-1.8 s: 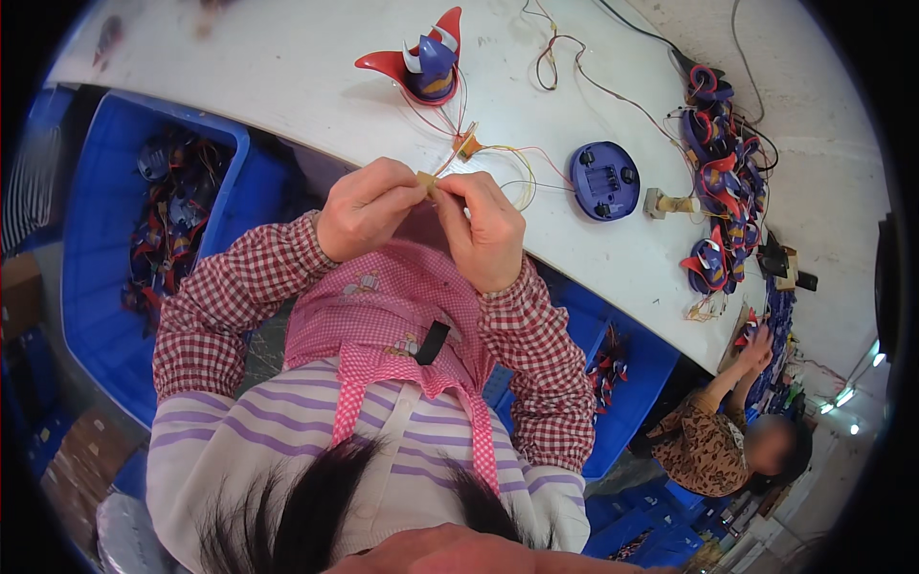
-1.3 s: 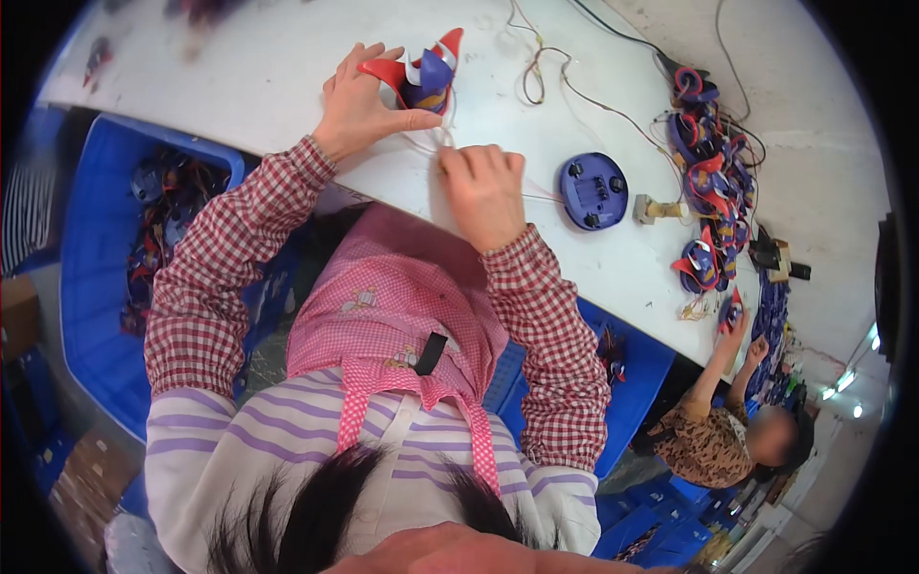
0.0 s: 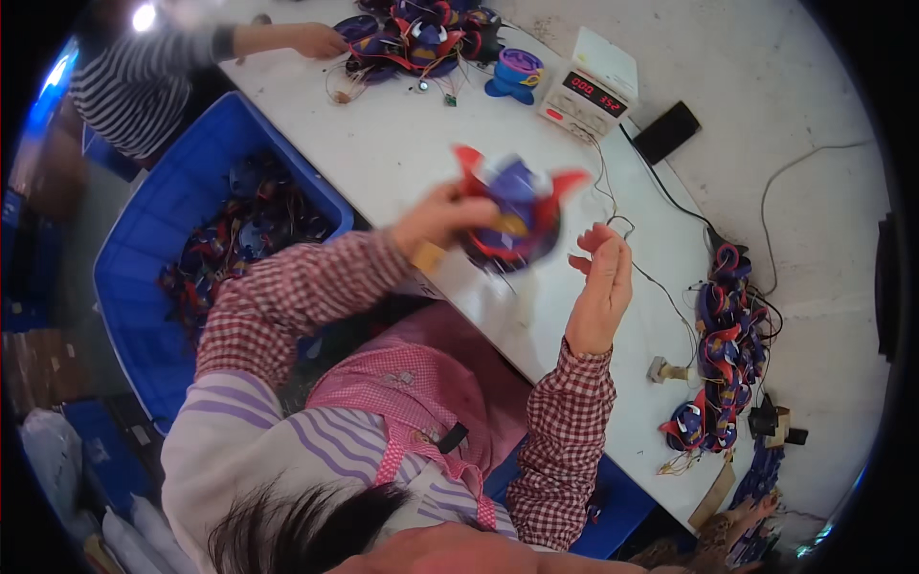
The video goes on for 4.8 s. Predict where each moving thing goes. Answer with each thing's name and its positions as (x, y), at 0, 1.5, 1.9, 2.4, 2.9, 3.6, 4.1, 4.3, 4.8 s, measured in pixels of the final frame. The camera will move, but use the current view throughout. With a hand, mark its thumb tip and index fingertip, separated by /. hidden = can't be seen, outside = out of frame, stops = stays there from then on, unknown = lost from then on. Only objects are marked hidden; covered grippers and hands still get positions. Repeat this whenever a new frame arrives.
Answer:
purple toy figure with red wings: (686, 426) (686, 426) (690, 425) (621, 454) (519, 273) (501, 205) (491, 199) stops
round purple toy base: hidden hidden hidden (655, 408) (625, 394) (594, 327) (593, 330) (596, 335) (595, 338)
wired battery test plug: (666, 370) (666, 370) (666, 370) (666, 370) (666, 370) (666, 370) (646, 350) (625, 342) (604, 346)
left hand: (491, 215)/(503, 188) (421, 208)/(441, 195) (666, 432)/(706, 416) (594, 453)/(637, 445) (496, 273)/(550, 257) (499, 217)/(541, 211) (588, 300)/(586, 289) (590, 305)/(594, 293) (588, 304)/(593, 295)
right hand: (593, 247)/(594, 233) (710, 441)/(710, 436) (695, 409)/(700, 400) (678, 421)/(682, 416) (648, 414)/(647, 417) (663, 377)/(676, 382) (657, 348)/(661, 346) (624, 342)/(636, 338) (597, 341)/(612, 341)

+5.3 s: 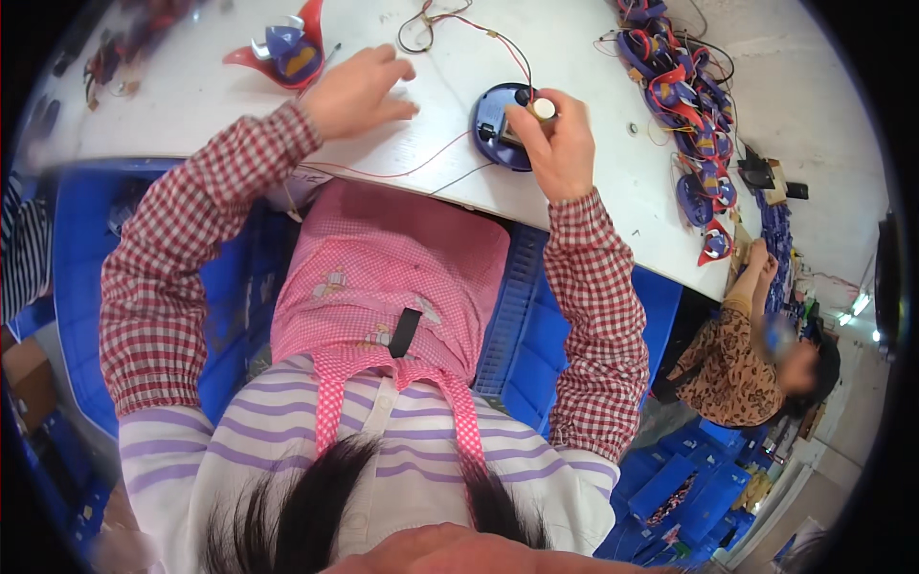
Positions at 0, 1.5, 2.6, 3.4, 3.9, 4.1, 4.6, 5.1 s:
left hand: (407, 92)/(404, 74) (318, 247)/(321, 239) (304, 253)/(311, 237) (310, 255)/(315, 242) (324, 249)/(332, 235) (345, 216)/(355, 210) (365, 159)/(370, 166) (351, 175)/(351, 186)
right hand: (514, 114)/(536, 101) (269, 156)/(279, 117) (295, 113)/(296, 105) (287, 124)/(293, 111) (409, 145)/(406, 134) (401, 138)/(405, 125) (376, 153)/(383, 141) (374, 188)/(372, 175)

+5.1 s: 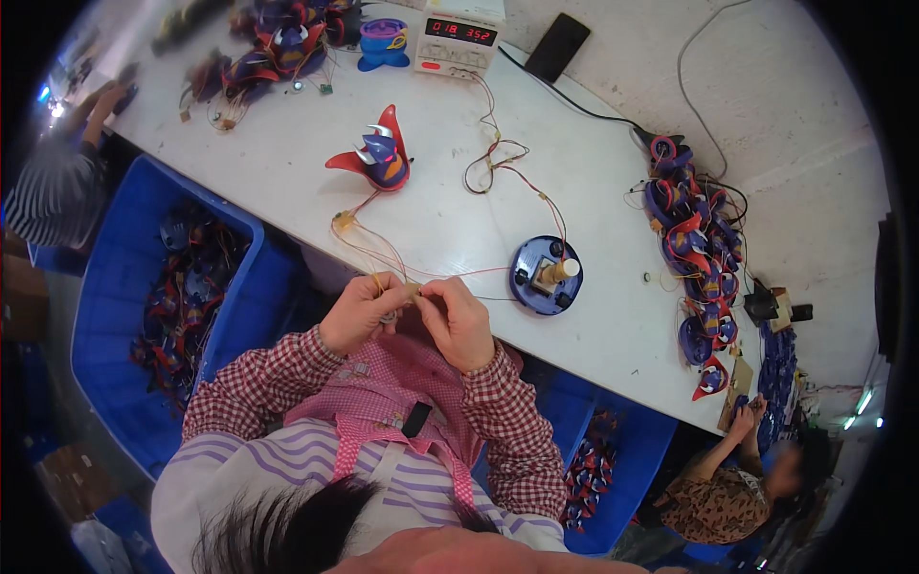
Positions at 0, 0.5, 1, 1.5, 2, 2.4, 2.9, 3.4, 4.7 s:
purple toy figure with red wings: (382, 159) (382, 159) (382, 159) (382, 159) (382, 159) (382, 159) (382, 159) (389, 154) (456, 165)
wired battery test plug: (556, 273) (556, 273) (556, 273) (556, 273) (556, 273) (558, 265) (620, 259) (605, 263) (605, 263)
left hand: (407, 289)/(405, 299) (401, 292)/(401, 300) (401, 291)/(403, 299) (399, 290)/(401, 298) (447, 218)/(444, 226) (536, 302)/(546, 224) (518, 322)/(522, 261) (409, 188)/(379, 140) (443, 172)/(442, 148)
right hand: (424, 305)/(425, 295) (417, 303)/(419, 294) (418, 301)/(420, 294) (415, 303)/(418, 294) (524, 311)/(540, 295) (543, 266)/(556, 254) (621, 246)/(622, 250) (354, 261)/(376, 218) (392, 231)/(406, 227)

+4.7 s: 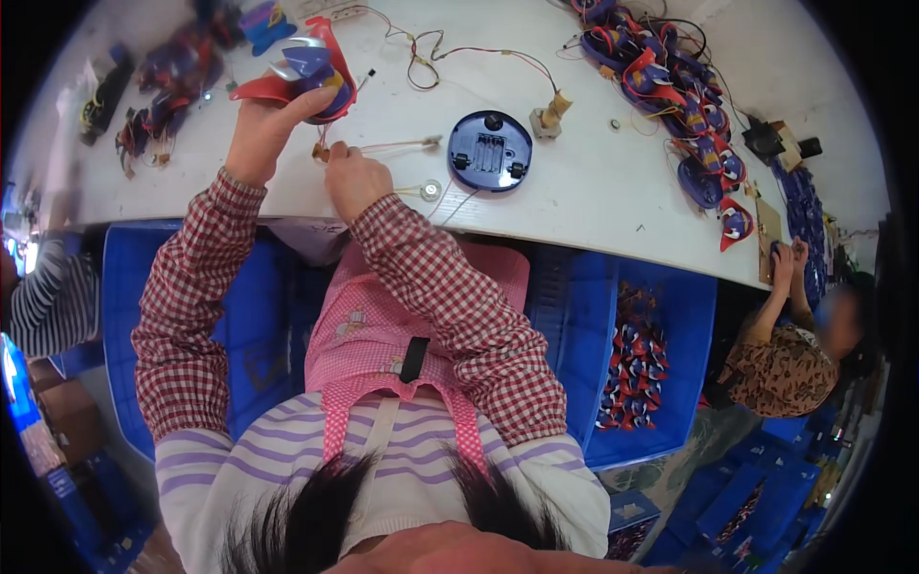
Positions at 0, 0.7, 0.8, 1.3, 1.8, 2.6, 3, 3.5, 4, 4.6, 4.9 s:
purple toy figure with red wings: (313, 79) (472, 138) (470, 135) (108, 268) (244, 399) hidden hidden hidden hidden hidden hidden
round purple toy base: (488, 152) (489, 173) (499, 170) (167, 255) hidden hidden hidden hidden hidden hidden hidden
purple toy figure with red wings: hidden hidden hidden hidden hidden hidden (640, 70) (607, 48) (602, 40) outside outside
round purple toy base: hidden hidden hidden hidden hidden hidden hidden (608, 61) (600, 63) (634, 54) (676, 50)
left hand: (325, 95)/(324, 78) (482, 174)/(467, 141) (488, 172)/(465, 137) (149, 264)/(146, 218) (252, 430)/(250, 417) (446, 180)/(475, 154) (626, 68)/(629, 52) (599, 63)/(597, 38) (592, 54)/(589, 33) outside (603, 2)/outside
right hand: (329, 176)/(341, 167) (510, 145)/(526, 134) (513, 150)/(534, 129) (264, 196)/(251, 158) (308, 242)/(298, 224) (661, 213)/(661, 208) (661, 170)/(660, 165) (600, 86)/(600, 77) (586, 76)/(589, 69) (625, 76)/(632, 77) (669, 70)/(672, 73)

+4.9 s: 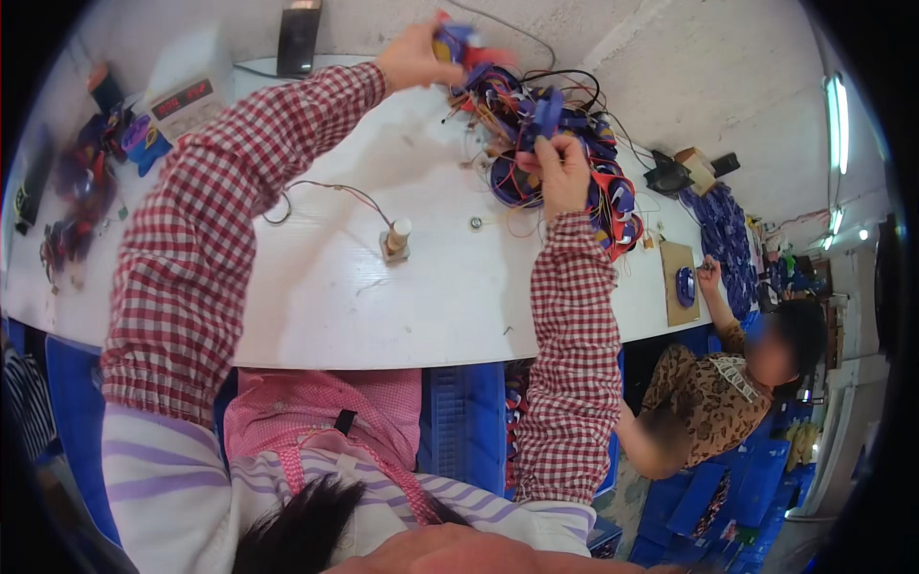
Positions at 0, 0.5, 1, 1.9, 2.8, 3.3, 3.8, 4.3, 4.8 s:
purple toy figure with red wings: (459, 46) (455, 40) outside hidden (86, 124) (122, 256) (133, 263) (204, 311) (214, 296)
round purple toy base: (549, 115) (595, 138) (680, 160) (785, 163) (274, 367) (219, 306) stops
round purple toy base: hidden hidden (384, 118) (333, 118) (166, 235) (175, 285) stops
left hand: (460, 74)/(454, 43) (470, 73)/(443, 43) (446, 32)/(425, 3) outside (112, 139)/(100, 98) (140, 262)/(130, 233) (159, 282)/(144, 247) (212, 321)/(211, 297) (220, 296)/(218, 284)
right hand: (538, 141)/(543, 142) (596, 164)/(598, 165) (674, 191)/(675, 189) (736, 201)/(739, 194) (353, 379)/(340, 378) (281, 297)/(265, 283) (218, 212)/(218, 209) (230, 231)/(236, 229) (236, 241)/(237, 239)

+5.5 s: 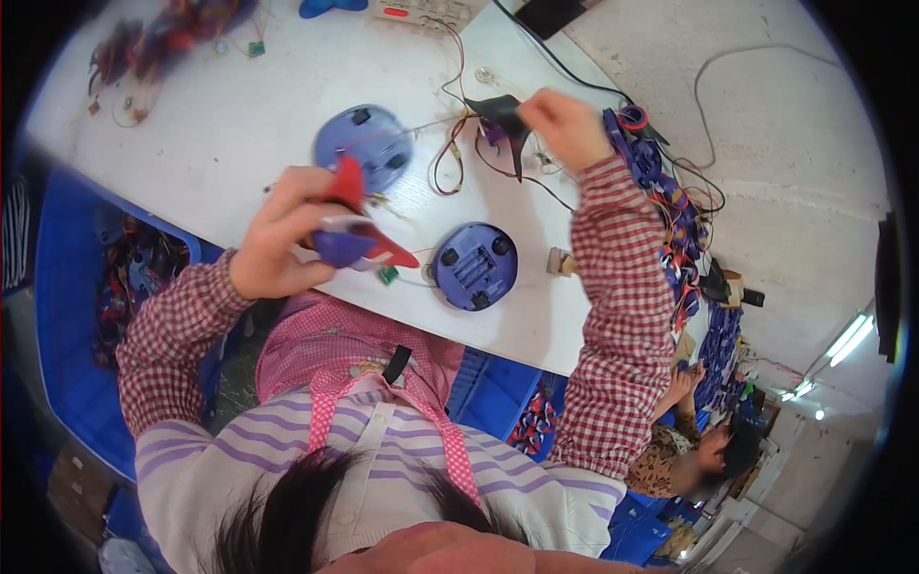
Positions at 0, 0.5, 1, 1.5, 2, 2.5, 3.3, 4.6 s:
wired battery test plug: (561, 263) (561, 263) (561, 263) (561, 263) (561, 263) (561, 263) (501, 276) (489, 282)
purple toy figure with red wings: (346, 234) (241, 191) (284, 164) (261, 137) (263, 141) (274, 144) stops
round purple toy base: (475, 265) (475, 265) (475, 265) (475, 265) (503, 278) (472, 256) (478, 266) (474, 278)
round purple toy base: (363, 148) (530, 99) (629, 118) (629, 118) (629, 118) hidden hidden hidden
toy figure with black wings: (500, 123) (599, 132) (583, 117) (583, 117) (583, 117) (583, 117) hidden hidden
left hand: (332, 254)/(354, 225) (254, 220)/(240, 174) (280, 188)/(268, 147) (275, 153)/(261, 113) (274, 152)/(259, 123) (292, 199)/(267, 179) (466, 233)/(460, 220) (455, 219)/(451, 208)
right hand: (532, 108)/(532, 107) (655, 113)/(648, 117) (672, 176)/(682, 182) (478, 253)/(494, 233) (522, 243)/(521, 224) (568, 279)/(598, 270) (493, 282)/(512, 271) (478, 285)/(494, 277)

